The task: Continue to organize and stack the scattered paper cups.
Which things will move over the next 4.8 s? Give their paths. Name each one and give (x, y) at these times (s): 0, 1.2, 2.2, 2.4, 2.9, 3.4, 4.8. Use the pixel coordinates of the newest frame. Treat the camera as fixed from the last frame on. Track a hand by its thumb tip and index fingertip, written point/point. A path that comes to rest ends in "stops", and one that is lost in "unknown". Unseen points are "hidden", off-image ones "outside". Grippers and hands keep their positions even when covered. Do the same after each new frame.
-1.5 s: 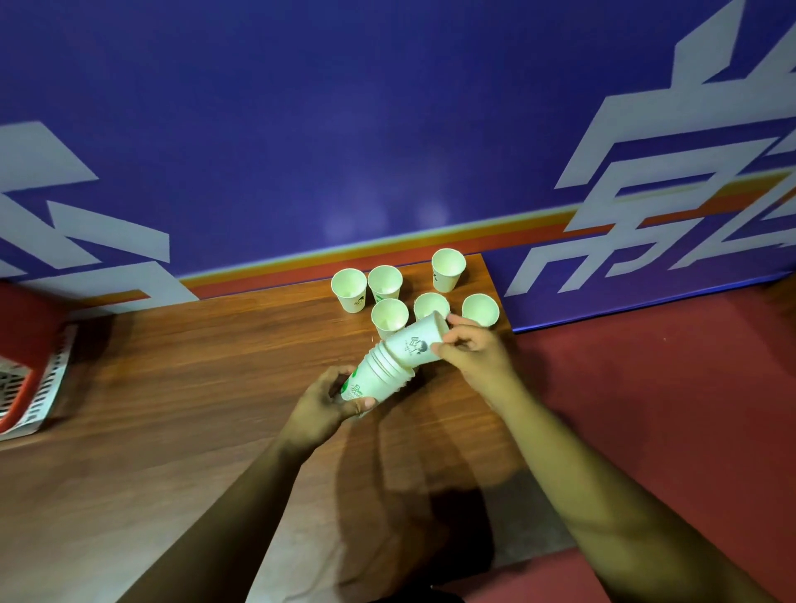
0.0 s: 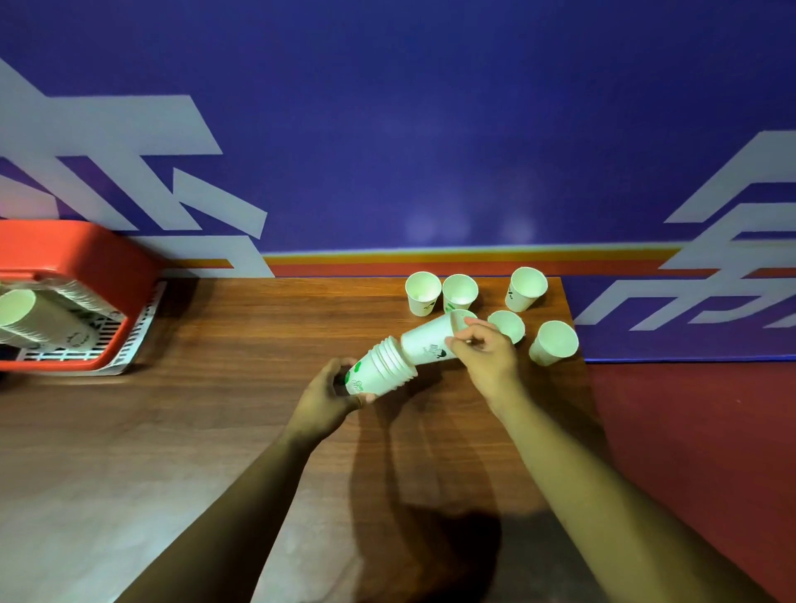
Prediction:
stack of white paper cups: (379, 369) (369, 353) (407, 348) (403, 349) (427, 341) (447, 336) (424, 334)
white paper cup with round logo: (461, 320) (419, 328) hidden hidden hidden hidden hidden
white paper cup with blue logo: (505, 328) (505, 328) (475, 337) (449, 318) (450, 326) hidden hidden
left hand: (370, 402)/(362, 372) (364, 381)/(353, 358) (397, 376)/(388, 353) (392, 378)/(383, 354) (414, 373)/(410, 346) (435, 365)/(425, 340) (412, 363)/(404, 341)
right hand: (448, 342)/(452, 345) (434, 322)/(439, 327) (484, 338)/(484, 335) (470, 323)/(469, 319) (457, 329)/(454, 327) (542, 347)/(551, 343) (530, 303)/(531, 288)

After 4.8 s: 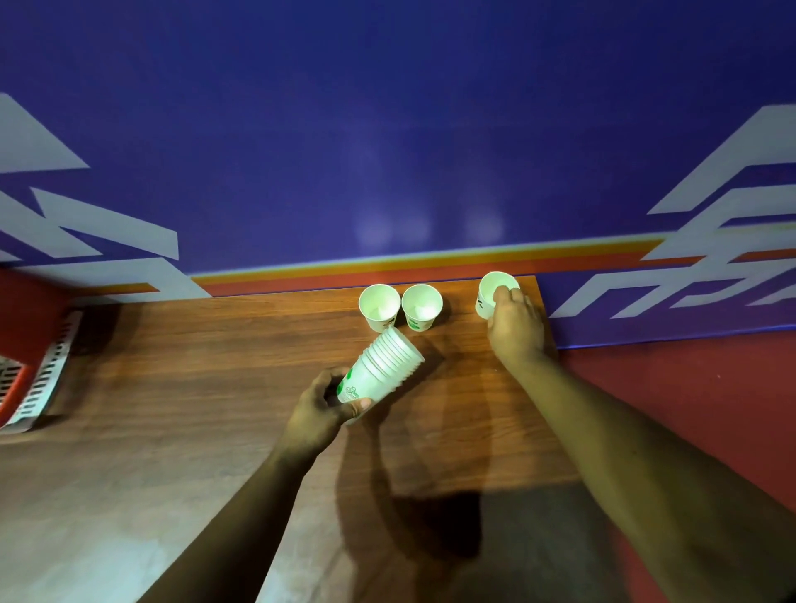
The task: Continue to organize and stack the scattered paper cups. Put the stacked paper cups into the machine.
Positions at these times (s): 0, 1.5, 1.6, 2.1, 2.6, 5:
stack of white paper cups: (379, 368) (345, 366) (339, 369) (339, 374) (291, 380) hidden
white paper cup with green print: (422, 307) (425, 310) (428, 313) (369, 336) hidden hidden
left hand: (366, 405)/(357, 378) (334, 408)/(323, 382) (328, 411)/(318, 384) (332, 414)/(322, 383) (285, 428)/(274, 399) outside
right hand: (501, 316)/(502, 298) (422, 330)/(433, 292) (424, 328)/(437, 295) (377, 335)/(381, 325) (362, 323)/(393, 277) unknown

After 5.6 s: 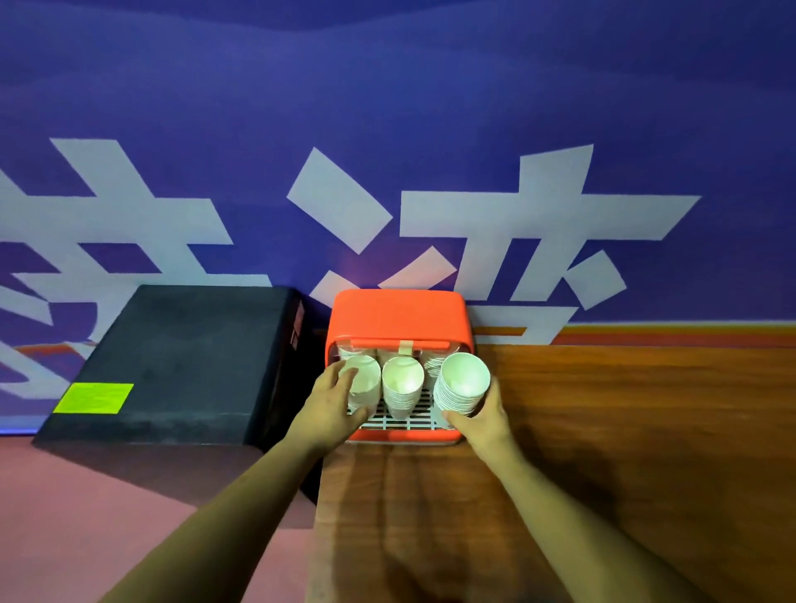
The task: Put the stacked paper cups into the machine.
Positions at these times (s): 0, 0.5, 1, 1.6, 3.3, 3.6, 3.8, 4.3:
stack of white paper cups: hidden (444, 384) (439, 382) (433, 370) stops
clear machine door with orange handle: (398, 344) (398, 344) (398, 344) (395, 345) (398, 375) (396, 374) (398, 376) (399, 381)

